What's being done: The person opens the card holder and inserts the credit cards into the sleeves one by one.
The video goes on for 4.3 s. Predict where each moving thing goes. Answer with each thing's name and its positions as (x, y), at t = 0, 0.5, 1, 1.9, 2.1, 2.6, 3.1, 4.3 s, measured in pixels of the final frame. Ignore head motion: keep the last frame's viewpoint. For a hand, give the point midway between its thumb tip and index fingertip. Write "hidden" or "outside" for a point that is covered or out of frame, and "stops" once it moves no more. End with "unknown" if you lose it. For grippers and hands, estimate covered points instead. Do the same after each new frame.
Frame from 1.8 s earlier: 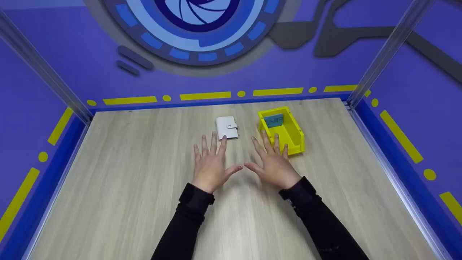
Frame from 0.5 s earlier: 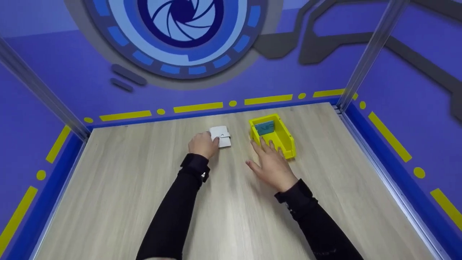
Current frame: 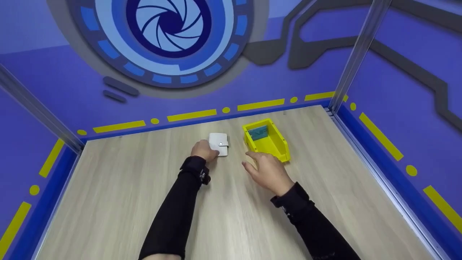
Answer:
white card holder: (219, 144) (218, 145) (230, 155) (237, 160) (235, 158) (231, 156) (233, 159) (235, 164)
left hand: (216, 153) (216, 154) (229, 167) (238, 173) (235, 169) (226, 164) (228, 168) (230, 172)
right hand: (247, 161) (248, 161) (241, 167) (247, 172) (249, 167) (246, 160) (245, 160) (244, 167)

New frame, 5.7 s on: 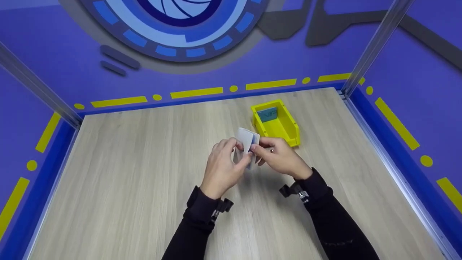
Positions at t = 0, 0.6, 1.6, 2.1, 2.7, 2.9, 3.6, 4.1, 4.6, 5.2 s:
white card holder: (248, 146) (250, 150) (239, 160) (238, 167) (238, 167) stops
left hand: (248, 155) (242, 152) (220, 164) (221, 170) (220, 169) (217, 169) (217, 171) (217, 171) (219, 170) (219, 167)
right hand: (253, 150) (260, 149) (258, 157) (257, 160) (252, 157) (252, 159) (254, 158) (252, 156) (247, 155) (231, 163)

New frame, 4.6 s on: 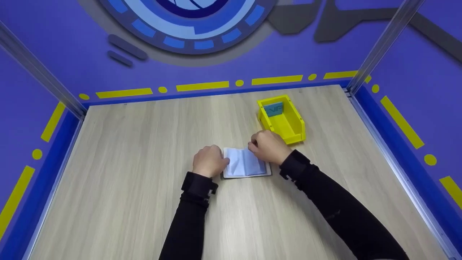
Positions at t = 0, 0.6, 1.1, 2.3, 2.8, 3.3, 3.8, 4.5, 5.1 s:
teal credit card: (274, 109) (274, 109) hidden (273, 109) (273, 105) (276, 94) (271, 109) (256, 157) (255, 158)
right hand: (253, 149) (237, 156) (256, 121) (282, 101) (284, 101) (288, 99) (283, 118) (268, 165) (266, 167)

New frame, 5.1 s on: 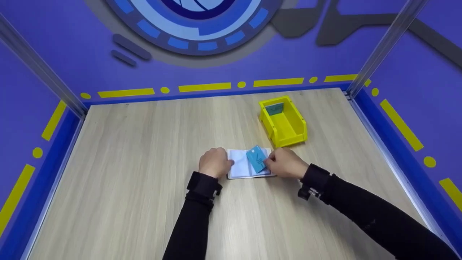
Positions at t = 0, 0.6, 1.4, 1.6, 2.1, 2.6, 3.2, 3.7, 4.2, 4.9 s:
teal credit card: (257, 159) (254, 158) (250, 159) (249, 159) (245, 161) (240, 162) stops
right hand: (269, 168) (267, 169) (263, 169) (263, 170) (258, 174) (251, 175) (260, 153) stops

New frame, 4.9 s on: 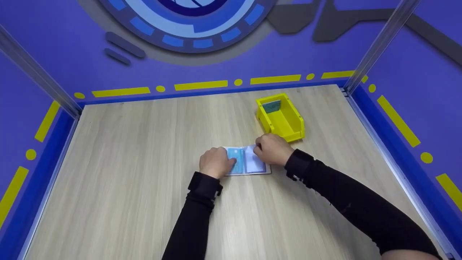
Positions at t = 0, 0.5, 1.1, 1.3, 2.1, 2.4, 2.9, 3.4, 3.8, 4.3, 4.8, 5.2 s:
right hand: (259, 152) (253, 149) (246, 148) (243, 150) (250, 149) (249, 155) (248, 148) (281, 108) (283, 103) (281, 102) (281, 99) (283, 98)

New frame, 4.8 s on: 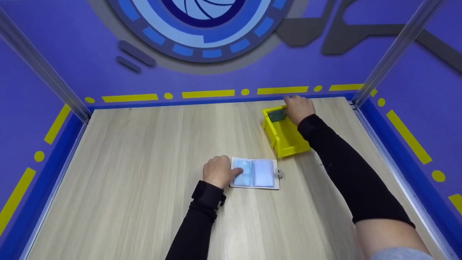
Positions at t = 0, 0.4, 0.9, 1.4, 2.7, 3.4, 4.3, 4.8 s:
teal credit card: (277, 116) (278, 112) (286, 99) (274, 124) (263, 172) (264, 172) (258, 171) (255, 170)
right hand: (288, 110) (290, 109) (297, 112) (286, 138) (277, 181) (277, 181) (272, 182) (269, 179)

